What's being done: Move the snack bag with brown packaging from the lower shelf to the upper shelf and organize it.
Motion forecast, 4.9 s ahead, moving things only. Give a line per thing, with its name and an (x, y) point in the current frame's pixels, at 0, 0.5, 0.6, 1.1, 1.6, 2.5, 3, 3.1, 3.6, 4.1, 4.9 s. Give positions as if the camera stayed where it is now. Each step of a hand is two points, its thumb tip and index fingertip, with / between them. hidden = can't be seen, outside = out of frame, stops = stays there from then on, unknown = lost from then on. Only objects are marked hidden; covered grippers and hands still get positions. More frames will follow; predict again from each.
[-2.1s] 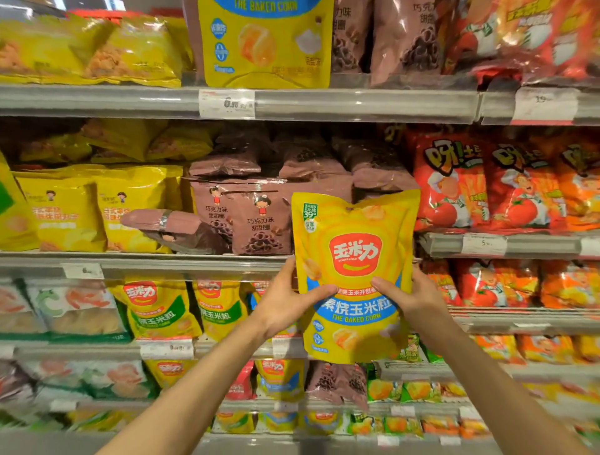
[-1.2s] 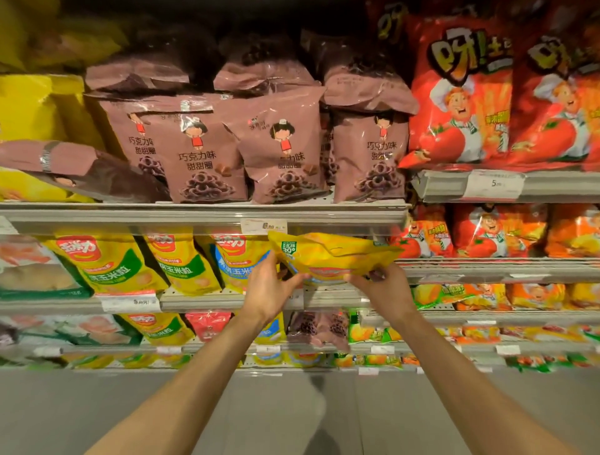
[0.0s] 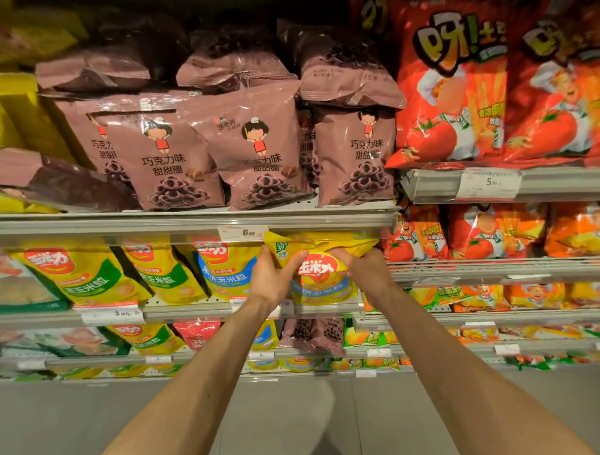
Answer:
yellow and blue baked corn bag: (322, 270) (319, 270) (320, 270) (318, 267) (319, 264) (320, 264) (330, 227) stops
left hand: (303, 253)/(285, 259) (301, 240)/(291, 258) (302, 240)/(291, 255) (311, 255)/(277, 244) (299, 255)/(290, 245) (298, 272)/(278, 252) (290, 335)/(274, 316) (294, 349)/(280, 330) (293, 381)/(288, 363) (304, 356)/(300, 345) (304, 344)/(306, 346)
right hand: (328, 249)/(327, 247) (329, 239)/(337, 257) (330, 235)/(336, 257) (329, 254)/(348, 254) (331, 246)/(342, 238) (339, 262)/(353, 242) (356, 342)/(371, 316) (358, 356)/(371, 331) (337, 385)/(347, 363) (338, 363)/(347, 351) (332, 346)/(330, 344)

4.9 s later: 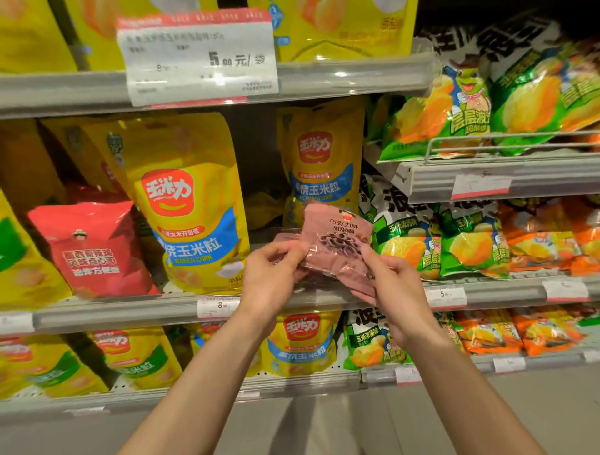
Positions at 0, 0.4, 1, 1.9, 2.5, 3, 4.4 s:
brown chocolate donut snack bags: (332, 248) (312, 240) (324, 234) (325, 259) hidden hidden hidden
left hand: (304, 245)/(309, 247) (284, 236)/(264, 226) (289, 215)/(290, 231) (293, 268)/(282, 255) unknown
right hand: (361, 247)/(355, 258) (320, 225)/(322, 241) (334, 216)/(327, 228) (354, 264)/(347, 253) unknown

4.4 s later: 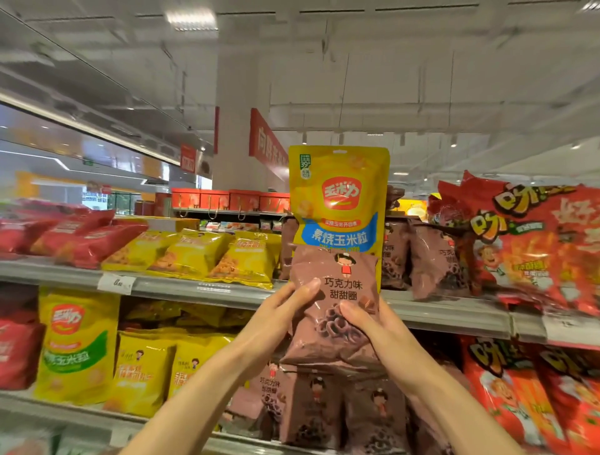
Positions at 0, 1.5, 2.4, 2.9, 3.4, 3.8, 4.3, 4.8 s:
brown chocolate donut snack bags: (333, 308) (263, 269) (302, 238) (318, 249) (316, 257) (330, 250) (376, 244) (385, 249)
yellow and blue baked corn bag: (338, 212) (341, 212) (381, 214) (394, 217) (401, 214) (423, 215) (471, 236) (469, 240)
left hand: (321, 285)/(328, 284) (250, 256)/(251, 253) (295, 230)/(295, 229) (313, 240)/(311, 230) (311, 254)/(299, 248) (324, 243)/(311, 235) (375, 242)/(343, 225) (372, 251)/(350, 222)
right hand: (339, 303)/(338, 280) (347, 243)/(379, 233) (383, 232)/(425, 228) (396, 235)/(438, 231) (403, 235)/(448, 230) (433, 238)/(480, 229) (486, 257)/(528, 251) (486, 261)/(531, 255)

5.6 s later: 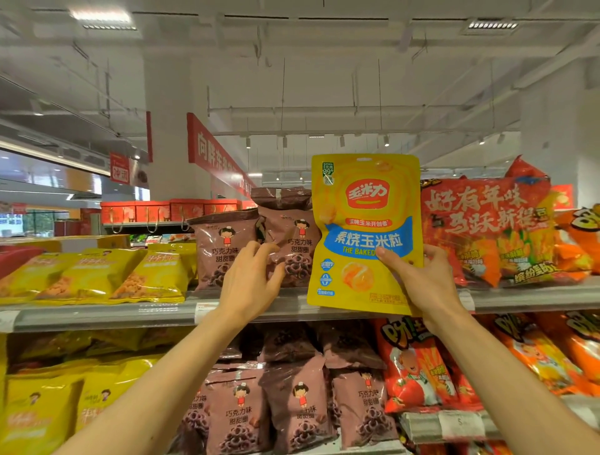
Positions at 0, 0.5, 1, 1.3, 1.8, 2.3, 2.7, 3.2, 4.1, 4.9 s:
yellow and blue baked corn bag: (366, 233) (331, 267) (312, 349) (324, 435) outside outside outside outside outside outside
left hand: (283, 263)/(276, 247) (312, 240)/(304, 233) (285, 346)/(276, 321) (292, 452)/(279, 418) outside outside outside outside outside outside
right hand: (378, 251)/(397, 245) (359, 291)/(377, 268) (339, 355)/(341, 333) outside/(352, 428) outside outside outside outside outside outside

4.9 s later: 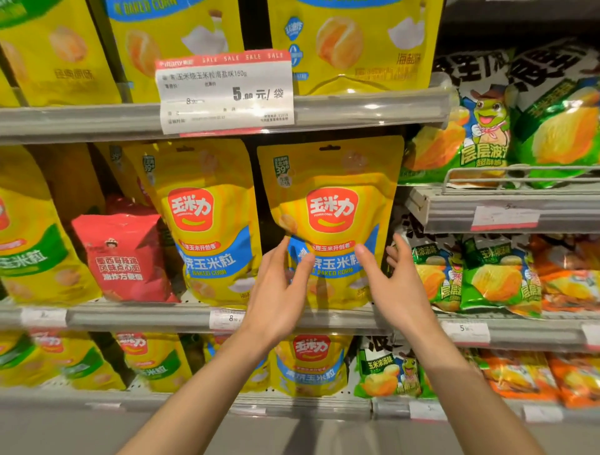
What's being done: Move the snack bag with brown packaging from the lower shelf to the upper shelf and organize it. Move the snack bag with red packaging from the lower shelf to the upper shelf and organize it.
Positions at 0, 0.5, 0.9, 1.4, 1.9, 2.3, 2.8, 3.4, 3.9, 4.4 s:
yellow and blue baked corn bag: (332, 223) (323, 235) stops
red noodle snack bag: (123, 259) (123, 259) (123, 259) (135, 256) (132, 257) (92, 268) (29, 307) (23, 314) (18, 314) (103, 319)
red noodle snack bag: (128, 205) (128, 205) (128, 205) (128, 205) (128, 205) (128, 205) (139, 241) (137, 242) (128, 255) (145, 273)
left hand: (311, 252)/(288, 231) (205, 325)/(197, 304) (41, 333)/(40, 309) (99, 263)/(82, 243) (100, 263)/(88, 246) (39, 269)/(57, 260) outside outside outside (30, 304)/(67, 288)
right hand: (358, 245)/(395, 228) (269, 320)/(293, 287) (131, 314)/(176, 279) (128, 266)/(167, 238) (131, 263)/(155, 243) (95, 266)/(108, 246) (118, 258)/(159, 246) (117, 250)/(155, 239) (96, 248)/(127, 235) (108, 284)/(138, 270)

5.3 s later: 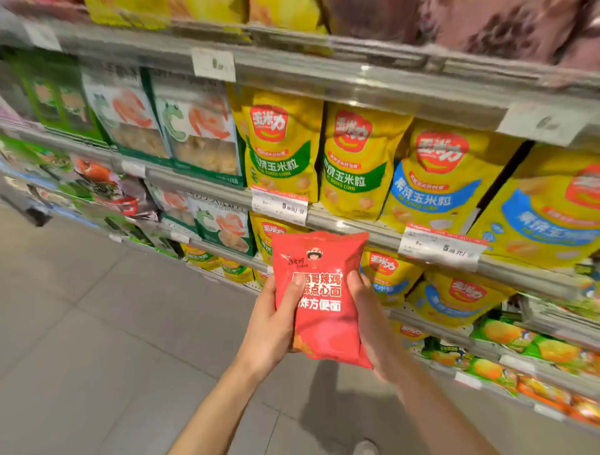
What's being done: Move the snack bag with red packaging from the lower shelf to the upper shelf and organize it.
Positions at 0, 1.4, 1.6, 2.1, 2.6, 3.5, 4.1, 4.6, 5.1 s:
red noodle snack bag: (321, 295) outside outside outside outside outside outside outside outside
left hand: (303, 278)/(309, 268) outside outside outside outside outside outside outside outside
right hand: (337, 270)/(327, 271) outside outside outside outside outside outside outside outside

